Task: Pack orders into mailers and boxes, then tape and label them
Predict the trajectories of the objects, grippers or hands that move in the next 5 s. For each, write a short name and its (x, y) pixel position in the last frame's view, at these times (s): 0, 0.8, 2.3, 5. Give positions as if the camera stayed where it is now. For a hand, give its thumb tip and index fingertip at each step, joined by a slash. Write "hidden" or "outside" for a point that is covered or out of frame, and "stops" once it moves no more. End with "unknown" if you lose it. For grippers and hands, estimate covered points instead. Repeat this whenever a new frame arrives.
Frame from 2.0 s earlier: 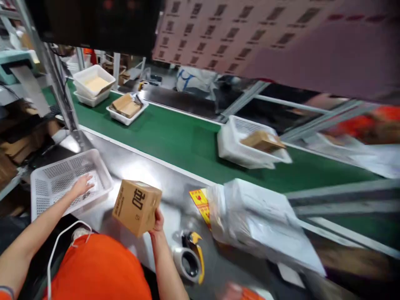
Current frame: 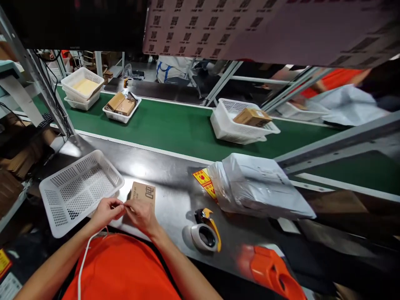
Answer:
printed shipping label: (122, 209) (126, 218) (129, 220) (126, 232)
right hand: (125, 207)/(121, 207) (134, 207)/(130, 206) (135, 209)/(132, 209) (133, 214)/(131, 216)

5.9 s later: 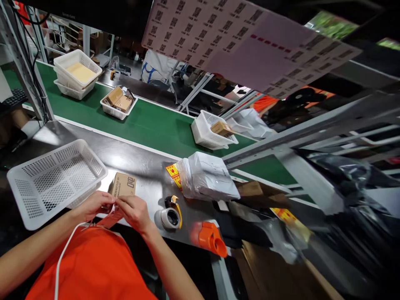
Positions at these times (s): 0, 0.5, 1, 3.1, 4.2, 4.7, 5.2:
printed shipping label: (112, 217) (114, 207) (120, 203) (118, 204) (118, 207) (122, 211) (140, 188)
left hand: (118, 202)/(113, 205) (115, 188)/(110, 192) (124, 196)/(123, 197) (121, 196)/(123, 192) (127, 192)/(121, 198) (128, 198)/(121, 200) (86, 212)/(86, 215)
right hand: (119, 203)/(115, 201) (124, 196)/(125, 196) (126, 199)/(122, 199) (125, 199)/(127, 193) (126, 195)/(123, 196) (126, 200)/(125, 200) (148, 179)/(152, 172)

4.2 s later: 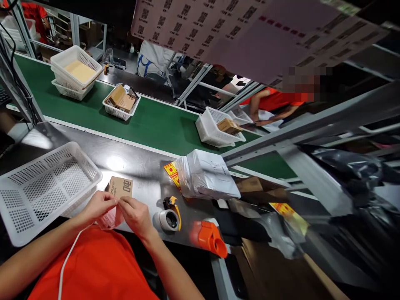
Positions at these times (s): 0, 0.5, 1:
printed shipping label: (111, 216) (116, 221) (135, 194)
left hand: (121, 200)/(115, 205) (122, 206)/(115, 208) (80, 220)/(81, 223)
right hand: (120, 203)/(117, 203) (119, 209)/(118, 209) (143, 184)/(147, 176)

